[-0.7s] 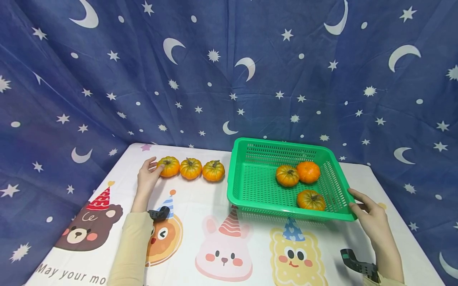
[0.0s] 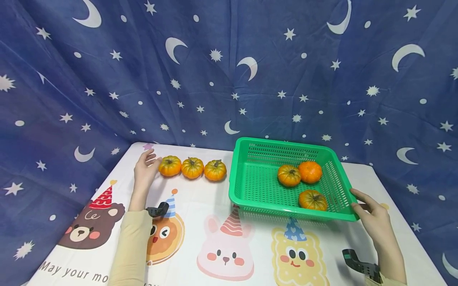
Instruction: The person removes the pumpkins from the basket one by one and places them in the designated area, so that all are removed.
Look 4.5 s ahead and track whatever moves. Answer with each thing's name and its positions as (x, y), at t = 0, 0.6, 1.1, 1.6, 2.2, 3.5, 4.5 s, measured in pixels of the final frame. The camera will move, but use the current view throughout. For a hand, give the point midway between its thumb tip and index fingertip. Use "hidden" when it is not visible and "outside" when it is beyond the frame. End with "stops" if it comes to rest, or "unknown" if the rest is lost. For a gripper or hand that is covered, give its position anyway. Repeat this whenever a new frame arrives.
left hand: (156, 154) (170, 145) (203, 148) (234, 146) (267, 140) (300, 154) (295, 168)

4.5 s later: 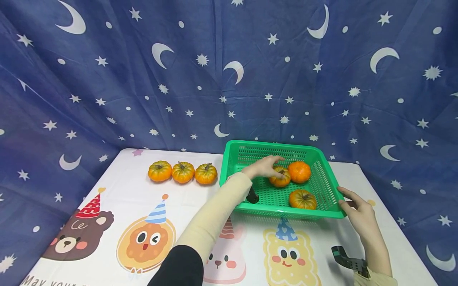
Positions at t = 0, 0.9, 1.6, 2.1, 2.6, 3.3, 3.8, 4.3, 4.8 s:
small orange pumpkin with green top: (280, 177) (280, 177) (279, 176) (279, 172) (280, 167) (286, 161) (287, 164) (279, 169) (261, 174)
left hand: (284, 168) (282, 176) (280, 175) (280, 172) (281, 167) (286, 162) (287, 165) (279, 170) (263, 174)

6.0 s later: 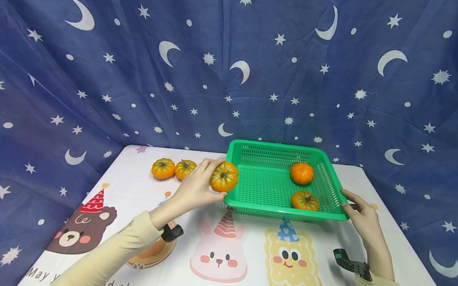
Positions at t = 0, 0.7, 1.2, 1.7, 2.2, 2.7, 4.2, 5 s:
small orange pumpkin with green top: (224, 176) (209, 177) (206, 185) (205, 190) (205, 191) stops
left hand: (225, 176) (210, 177) (207, 184) (204, 189) (205, 191) (205, 191) (205, 181) (219, 165)

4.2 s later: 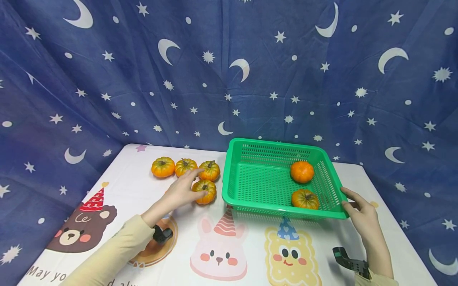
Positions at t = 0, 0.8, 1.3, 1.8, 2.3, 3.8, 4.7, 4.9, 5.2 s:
left hand: (205, 180) (219, 164) (235, 159) (256, 161) (273, 159) (304, 172) (307, 190) (308, 193) (308, 198)

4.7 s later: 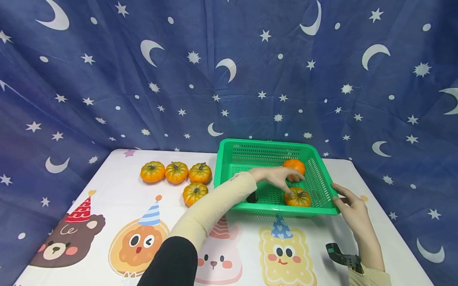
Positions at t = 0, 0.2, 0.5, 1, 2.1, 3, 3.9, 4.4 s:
small orange pumpkin with green top: (298, 198) (298, 198) (298, 198) (298, 197) (295, 192) (290, 180) (275, 178) (266, 179)
left hand: (298, 188) (299, 190) (299, 195) (297, 198) (295, 192) (290, 180) (273, 179) (265, 180)

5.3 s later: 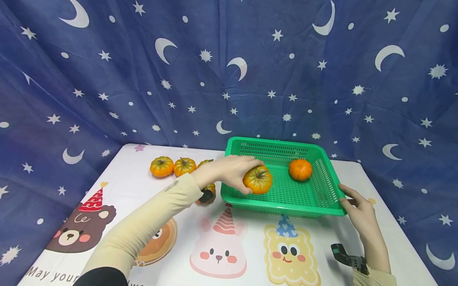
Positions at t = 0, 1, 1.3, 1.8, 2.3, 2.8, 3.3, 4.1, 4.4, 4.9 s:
small orange pumpkin with green top: (257, 180) (225, 176) (216, 176) (199, 179) (191, 184) (183, 185) (178, 185) stops
left hand: (256, 179) (224, 175) (216, 175) (200, 177) (191, 182) (184, 183) (178, 184) stops

